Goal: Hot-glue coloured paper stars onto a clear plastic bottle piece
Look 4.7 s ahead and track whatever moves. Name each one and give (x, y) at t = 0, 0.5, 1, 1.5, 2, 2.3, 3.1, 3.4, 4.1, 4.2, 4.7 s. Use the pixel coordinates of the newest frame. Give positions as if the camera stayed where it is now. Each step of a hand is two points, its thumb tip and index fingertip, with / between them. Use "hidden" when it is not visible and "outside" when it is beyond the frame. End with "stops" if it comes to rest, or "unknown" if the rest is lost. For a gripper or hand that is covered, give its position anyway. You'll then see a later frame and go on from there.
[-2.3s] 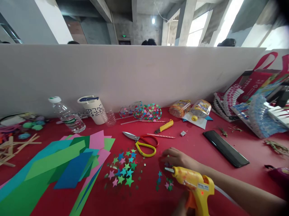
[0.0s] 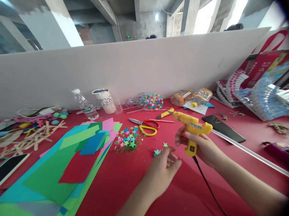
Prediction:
yellow hot glue gun: (194, 126) (188, 130) (187, 133) (185, 134) (186, 132) (184, 133) (172, 137) (171, 145) (171, 150) (172, 154) (180, 155)
light green paper star: hidden hidden hidden hidden hidden hidden hidden hidden (161, 161) (162, 163) (161, 154)
left hand: (180, 161)/(179, 154) (166, 148)/(168, 150) (167, 149)/(168, 150) (163, 150)/(166, 147) (165, 148)/(166, 147) (164, 148)/(167, 147) (165, 150)/(160, 148) (163, 158)/(158, 156) (164, 162)/(157, 159) (165, 162)/(158, 160) (164, 154)/(169, 160)
right hand: (183, 133)/(179, 135) (181, 135)/(178, 137) (180, 137)/(178, 140) (177, 136)/(177, 142) (178, 137)/(176, 141) (177, 138)/(176, 142) (163, 147)/(166, 149) (163, 156)/(164, 157) (164, 160)/(166, 159) (165, 161)/(167, 161) (166, 157)/(168, 162)

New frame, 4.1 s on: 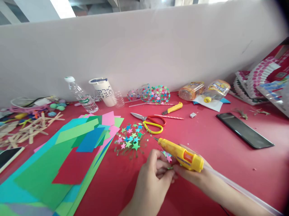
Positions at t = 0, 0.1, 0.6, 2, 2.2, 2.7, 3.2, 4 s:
yellow hot glue gun: (183, 156) (185, 160) (194, 163) (199, 161) (199, 162) (200, 163) (199, 154) (181, 139)
light green paper star: (170, 169) (171, 171) (171, 161) (155, 151) (155, 150) (155, 150) (162, 156) (162, 166)
left hand: (174, 170)/(165, 166) (175, 170)/(166, 167) (175, 162)/(180, 168) (156, 152)/(155, 163) (155, 152)/(155, 164) (155, 152)/(155, 163) (159, 160)/(162, 169) (160, 169)/(160, 175)
right hand: (174, 168)/(176, 166) (175, 168)/(178, 169) (176, 164)/(179, 171) (187, 168)/(191, 174) (188, 170)/(190, 173) (188, 170)/(186, 160) (188, 159)/(190, 163) (181, 145)/(191, 151)

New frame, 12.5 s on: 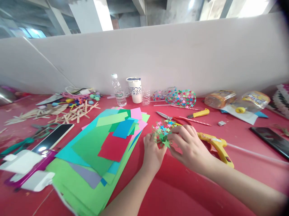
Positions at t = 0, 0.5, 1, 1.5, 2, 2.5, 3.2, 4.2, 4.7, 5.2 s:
yellow hot glue gun: (216, 143) (216, 143) (216, 143) (216, 143) (216, 143) (216, 143) (216, 143) (211, 127) (232, 150) (234, 159)
light green paper star: (167, 143) (178, 147) (180, 146) (176, 149) stops
blue paper star: hidden hidden hidden hidden hidden hidden hidden (196, 157) (191, 154) (193, 155)
left hand: (162, 142)/(161, 133) (165, 145)/(164, 138) (164, 145)/(166, 141) (166, 144)/(165, 140) (161, 143)/(158, 136) (167, 129)/(168, 148) (200, 160)/(199, 165) (196, 159)/(196, 166) (191, 155)/(190, 161) (194, 156)/(192, 165)
right hand: (171, 143)/(169, 141) (181, 147)/(177, 148) (183, 145)/(179, 146) (195, 148)/(191, 148) (198, 132)/(207, 143) (197, 157)/(195, 158) (202, 149)/(201, 153) (217, 140)/(218, 142) (242, 173)/(233, 168) (238, 178)/(233, 175)

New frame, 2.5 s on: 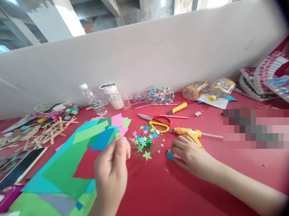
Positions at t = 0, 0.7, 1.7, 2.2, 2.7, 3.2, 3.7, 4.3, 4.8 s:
yellow hot glue gun: (191, 133) (191, 133) (187, 122) (202, 140) (206, 147) (210, 157) (207, 157) (206, 158) (209, 161)
left hand: (122, 141)/(127, 161) (174, 159)/(175, 164) (171, 160)/(171, 166) (166, 156)/(166, 163) (170, 157)/(169, 165) stops
right hand: (174, 156)/(173, 157) (177, 147)/(176, 151) (190, 134)/(192, 136) (209, 164)/(202, 161) (209, 169)/(205, 167) (202, 169)/(207, 176) (200, 173)/(208, 172) (197, 172)/(187, 161) (201, 176)/(191, 164)

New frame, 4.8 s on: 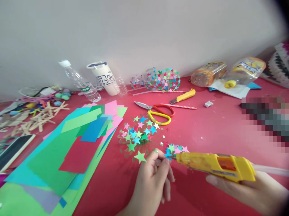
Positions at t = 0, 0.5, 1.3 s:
yellow hot glue gun: (221, 166) (209, 150) (196, 132)
blue paper star: (168, 154) (177, 164) (170, 180)
left hand: (168, 158)/(168, 168) (175, 166)/(174, 180) (167, 182)/(166, 193)

